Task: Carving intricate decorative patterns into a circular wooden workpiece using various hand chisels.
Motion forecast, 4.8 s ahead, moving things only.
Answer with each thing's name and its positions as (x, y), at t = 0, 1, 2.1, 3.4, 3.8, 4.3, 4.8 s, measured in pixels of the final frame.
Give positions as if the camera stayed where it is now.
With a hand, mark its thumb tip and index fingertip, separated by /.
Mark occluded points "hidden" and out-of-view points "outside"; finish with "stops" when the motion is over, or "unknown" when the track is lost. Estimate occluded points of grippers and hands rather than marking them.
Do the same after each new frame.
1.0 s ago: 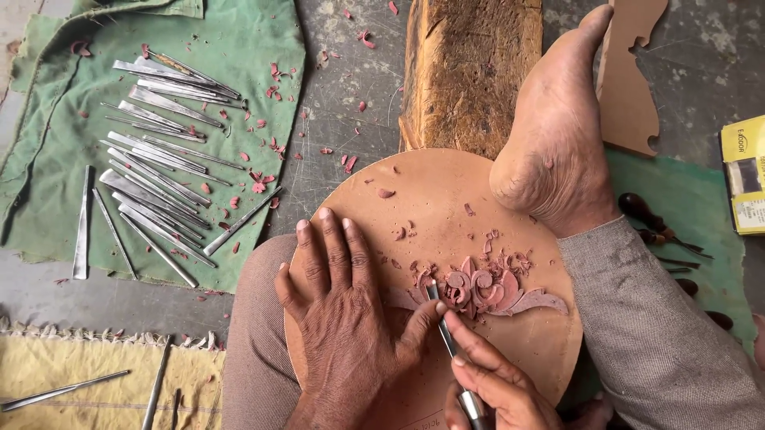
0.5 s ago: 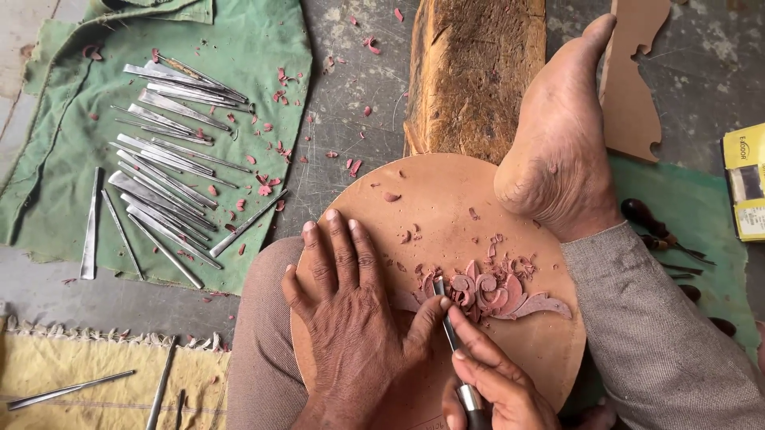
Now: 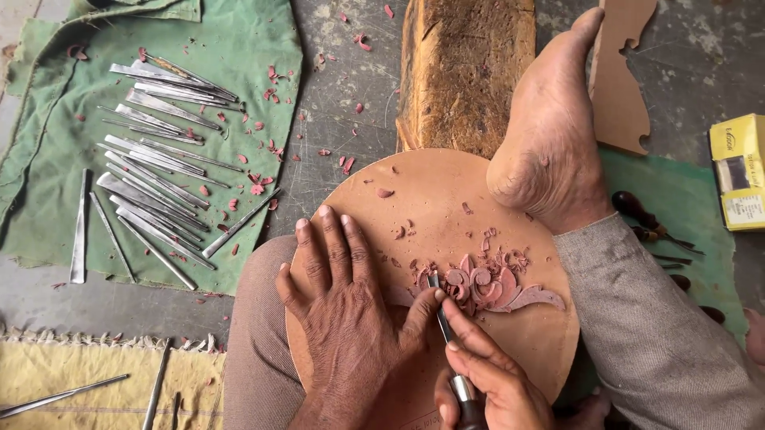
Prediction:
right hand: (457, 356)/(445, 319) (461, 364)/(440, 320) (456, 352)/(437, 312) (507, 122)/(510, 86) (513, 135)/(526, 85) (515, 154)/(540, 83) (517, 157)/(569, 46)

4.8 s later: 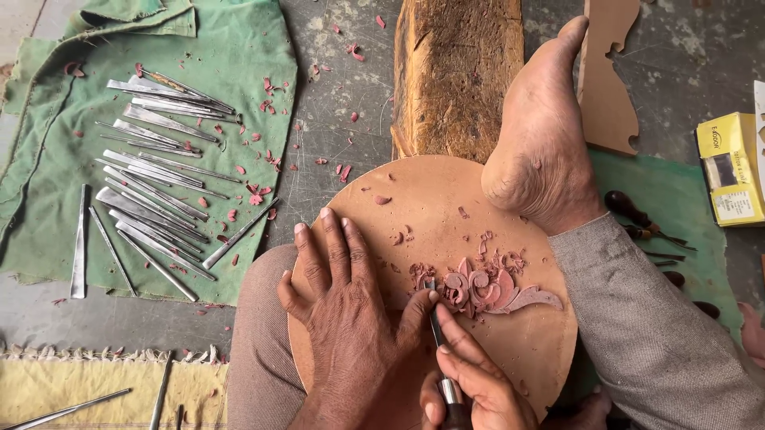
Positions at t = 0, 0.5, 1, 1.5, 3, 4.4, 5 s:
steel carving gouge with dark handle: (445, 365) (448, 367) (447, 369) (448, 366) (557, 429) (485, 404) outside
round wooden board with floral carving: (432, 299) (433, 299) (434, 300) (436, 298) (447, 310) (431, 323) (438, 322)
left hand: (428, 295)/(342, 225) (431, 294)/(344, 227) (431, 308)/(348, 226) (431, 306)/(348, 226) (366, 229)/(322, 139) (290, 349)/(268, 328) (405, 394)/(409, 394)
right hand: (503, 157)/(549, 48) (506, 182)/(572, 34) (512, 178)/(575, 34) (520, 186)/(579, 28) (561, 175)/(613, 36) (431, 154)/(489, 100) (475, 123)/(566, 40)

